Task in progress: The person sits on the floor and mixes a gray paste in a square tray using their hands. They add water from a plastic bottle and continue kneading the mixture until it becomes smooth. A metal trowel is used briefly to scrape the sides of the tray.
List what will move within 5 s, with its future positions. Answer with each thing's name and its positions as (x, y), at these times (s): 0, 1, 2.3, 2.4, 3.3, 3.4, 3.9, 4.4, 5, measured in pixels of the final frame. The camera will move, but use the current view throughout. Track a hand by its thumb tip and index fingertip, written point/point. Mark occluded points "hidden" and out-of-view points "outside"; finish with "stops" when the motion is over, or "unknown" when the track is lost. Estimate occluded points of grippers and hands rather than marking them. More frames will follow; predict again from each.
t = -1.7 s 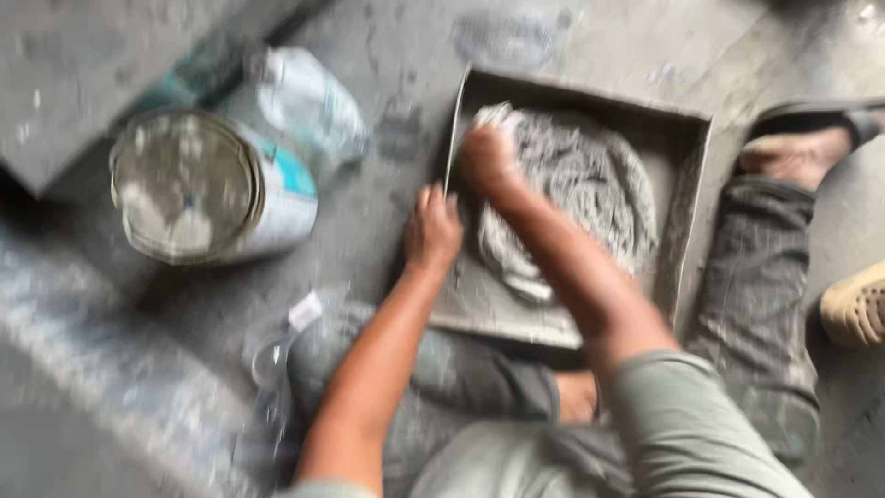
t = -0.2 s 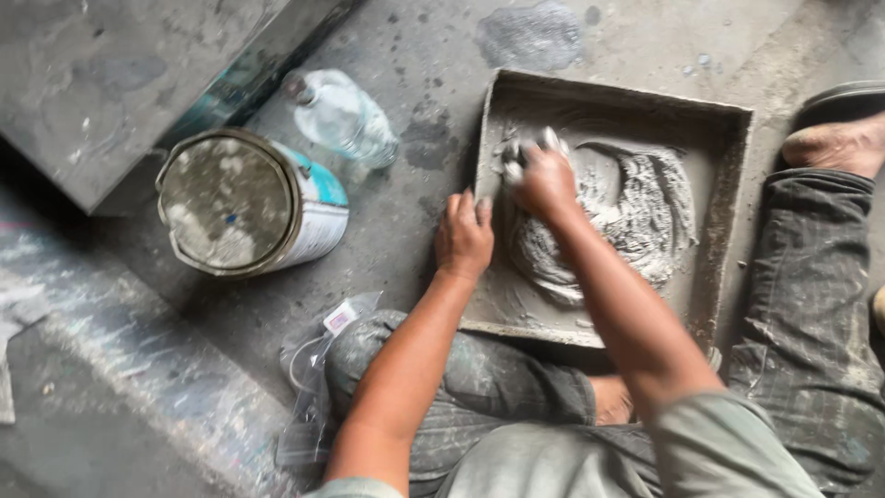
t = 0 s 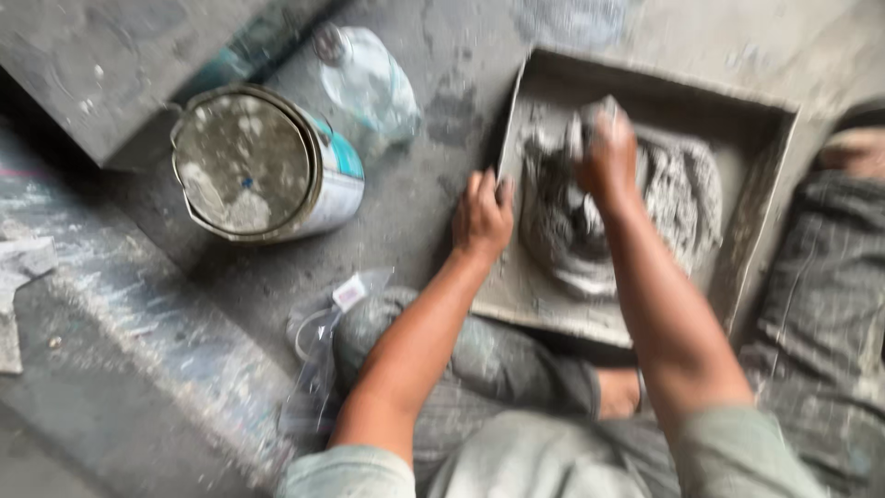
gray paste lump: (622, 208) (627, 203) (611, 230) (614, 224) (603, 218) (603, 213) (605, 213) (589, 205) (577, 217)
left hand: (509, 181)/(493, 170) (502, 180)/(489, 173) (502, 180)/(486, 170) (504, 177)/(487, 167) (501, 177)/(487, 167) (502, 173)/(488, 163) (501, 167)/(484, 158) (490, 184)/(478, 175) (502, 173)/(490, 165)
right hand: (556, 138)/(572, 116) (529, 188)/(524, 163) (692, 198)/(689, 198) (672, 214)/(668, 212) (683, 226)/(687, 233) (675, 246)/(675, 254) (675, 234)/(693, 206) (590, 133)/(573, 134) (577, 142)/(588, 134)

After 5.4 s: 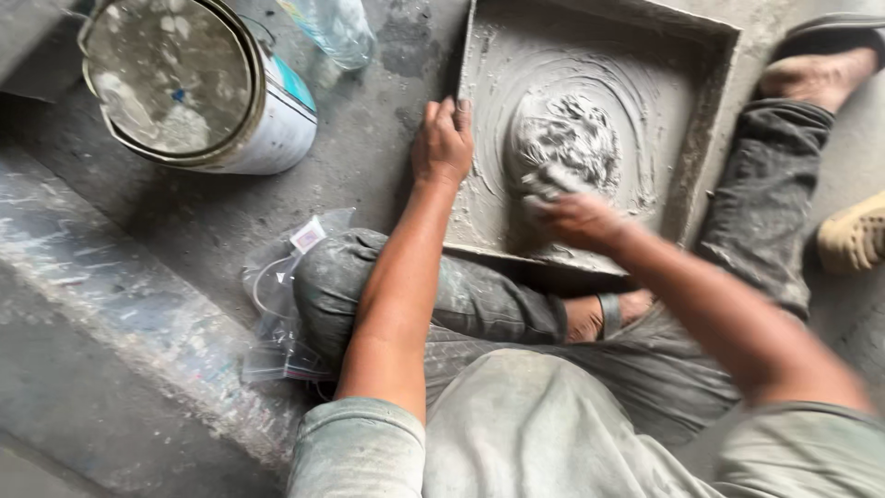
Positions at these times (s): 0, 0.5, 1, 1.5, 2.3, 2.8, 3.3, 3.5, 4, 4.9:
gray paste lump: (567, 145) (562, 157) (561, 151) (562, 149) (551, 145) (570, 153) (574, 137) (571, 136) (585, 134) (547, 125)
left hand: (465, 103)/(452, 98) (462, 101)/(447, 101) (459, 103)/(446, 108) (462, 103)/(443, 98) (456, 110)/(437, 106) (458, 115)/(440, 109) (458, 102)/(441, 98) (457, 103)/(440, 99) (457, 103)/(440, 98) (444, 114)/(429, 110)
right hand: (560, 208)/(536, 204) (609, 175)/(607, 185) (596, 158)/(605, 153) (613, 182)/(602, 182) (541, 252)/(523, 248) (569, 78)/(579, 83) (608, 146)/(609, 133) (617, 173)/(616, 182) (691, 101)/(675, 100) (545, 154)/(544, 134)

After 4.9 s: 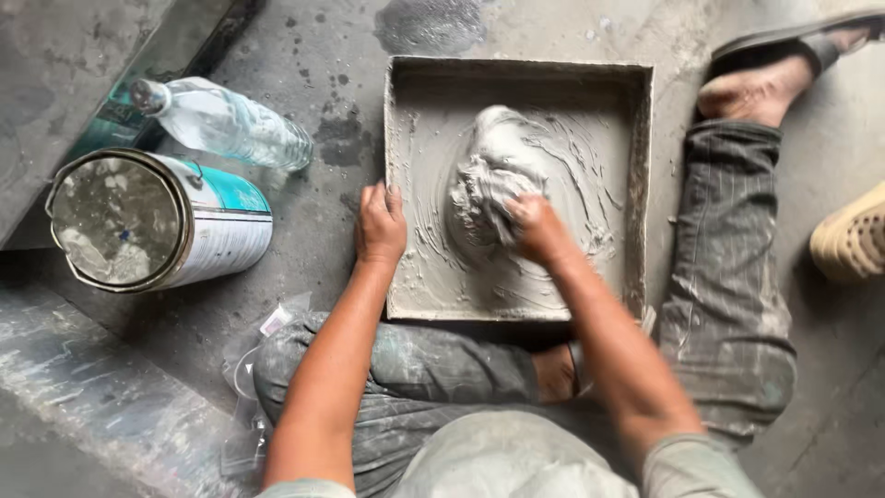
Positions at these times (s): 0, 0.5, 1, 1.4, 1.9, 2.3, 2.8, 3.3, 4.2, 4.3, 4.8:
gray paste lump: (498, 180) (492, 207) (501, 202) (520, 188) (513, 191) (517, 185) (495, 186) (495, 192) (503, 187) (498, 188) (485, 179)
left hand: (396, 189)/(385, 186) (389, 202)/(387, 201) (401, 185)/(397, 182) (395, 180)/(405, 185) (397, 171)/(402, 174) (393, 186)/(394, 186) (387, 190)/(391, 194) (389, 192)/(392, 193) (401, 179)/(400, 180) (401, 180)/(400, 183) (395, 187)/(388, 182)
right hand: (491, 211)/(487, 192) (449, 128)/(435, 128) (481, 155)/(483, 137) (421, 230)/(423, 219) (583, 182)/(588, 180) (560, 146)/(563, 144) (505, 184)/(507, 174) (592, 121)/(608, 114) (560, 252)/(563, 249) (567, 232)/(570, 224) (502, 189)/(502, 177)

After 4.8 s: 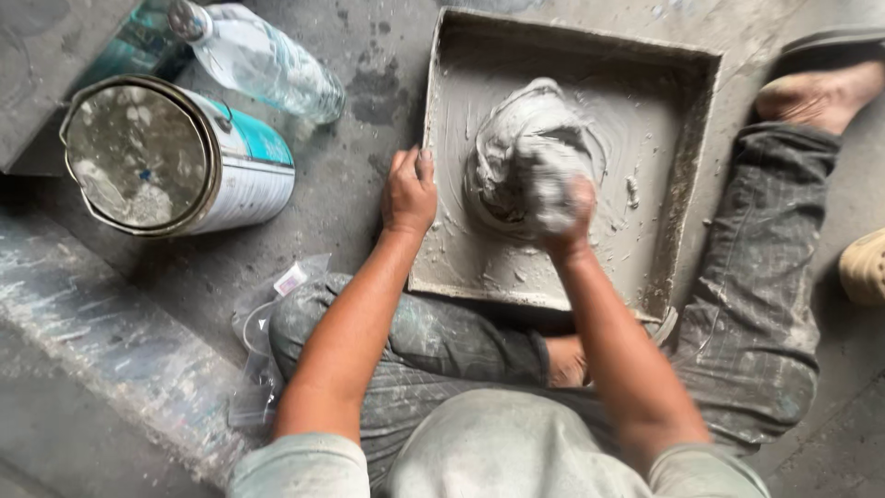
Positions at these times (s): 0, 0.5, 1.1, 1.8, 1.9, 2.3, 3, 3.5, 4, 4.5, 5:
gray paste lump: (528, 155) (516, 169) (519, 165) (536, 167) (537, 172) (528, 157) (507, 172) (530, 166) (540, 164) (514, 163) (497, 180)
left hand: (426, 152)/(418, 146) (417, 166)/(414, 162) (421, 142)/(424, 152) (437, 141)/(423, 123) (440, 146)/(422, 125) (431, 151)/(418, 133) (437, 146)/(427, 127) (442, 140)/(425, 116) (445, 149)/(422, 123) (454, 143)/(423, 112) (153, 314)/(121, 300)
right hand: (542, 168)/(544, 155) (524, 116)/(506, 95) (481, 103)/(493, 86) (596, 180)/(598, 178) (612, 188)/(606, 186) (553, 83)/(552, 90) (490, 94)/(509, 86) (559, 238)/(540, 244) (603, 196)/(604, 201) (519, 174)/(509, 150) (529, 172)/(524, 166)

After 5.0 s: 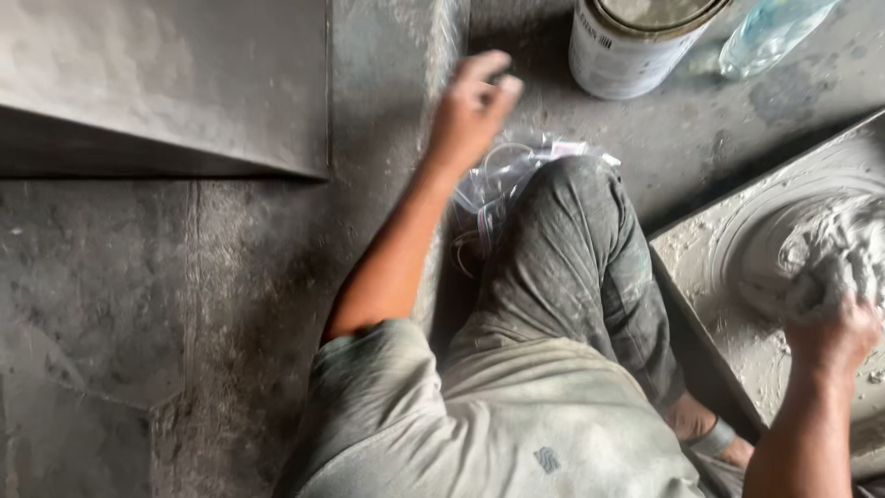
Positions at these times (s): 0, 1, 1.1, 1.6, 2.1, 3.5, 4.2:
gray paste lump: (823, 256) (864, 255) (850, 254) (861, 267) outside stops
flat metal trowel: outside outside outside (593, 118) (749, 306) (860, 331) (864, 276)
left hand: (522, 88)/(510, 60) outside outside (581, 109)/(612, 106) (734, 337)/(742, 327) (859, 335)/(876, 325) (871, 271)/(883, 264)
right hand: (825, 279)/(826, 271) (829, 325)/(848, 318) (824, 329)/(837, 321) (866, 335)/(884, 317) outside outside outside

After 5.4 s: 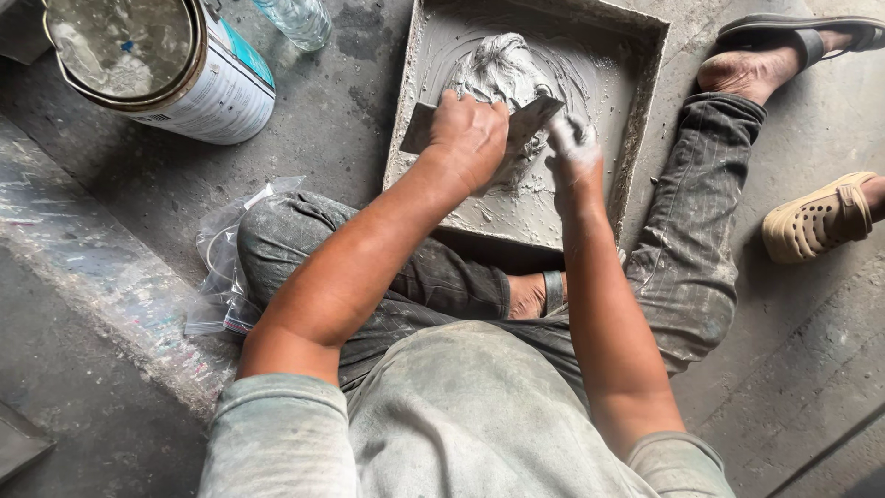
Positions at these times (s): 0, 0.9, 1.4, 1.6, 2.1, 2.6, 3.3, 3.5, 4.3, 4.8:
flat metal trowel: (509, 125) (518, 166) (512, 143) (522, 165) (533, 159) (524, 156) (530, 126) (517, 111) (514, 128) (533, 164)
left hand: (488, 160)/(485, 127) (505, 171)/(501, 165) (495, 157)/(491, 145) (505, 170)/(499, 161) (525, 171)/(516, 159) (519, 158)/(512, 154) (507, 152)/(508, 132) (497, 113)/(493, 104) (497, 127)/(499, 124) (520, 175)/(516, 166)
right hand: (556, 120)/(562, 119) (577, 95)/(579, 93) (564, 109)/(565, 102) (568, 108)/(574, 102) (617, 91)/(577, 98) (674, 98)/(618, 85) (593, 124)/(552, 112) (552, 169)/(561, 125) (695, 99)/(620, 53) (703, 96)/(648, 66)

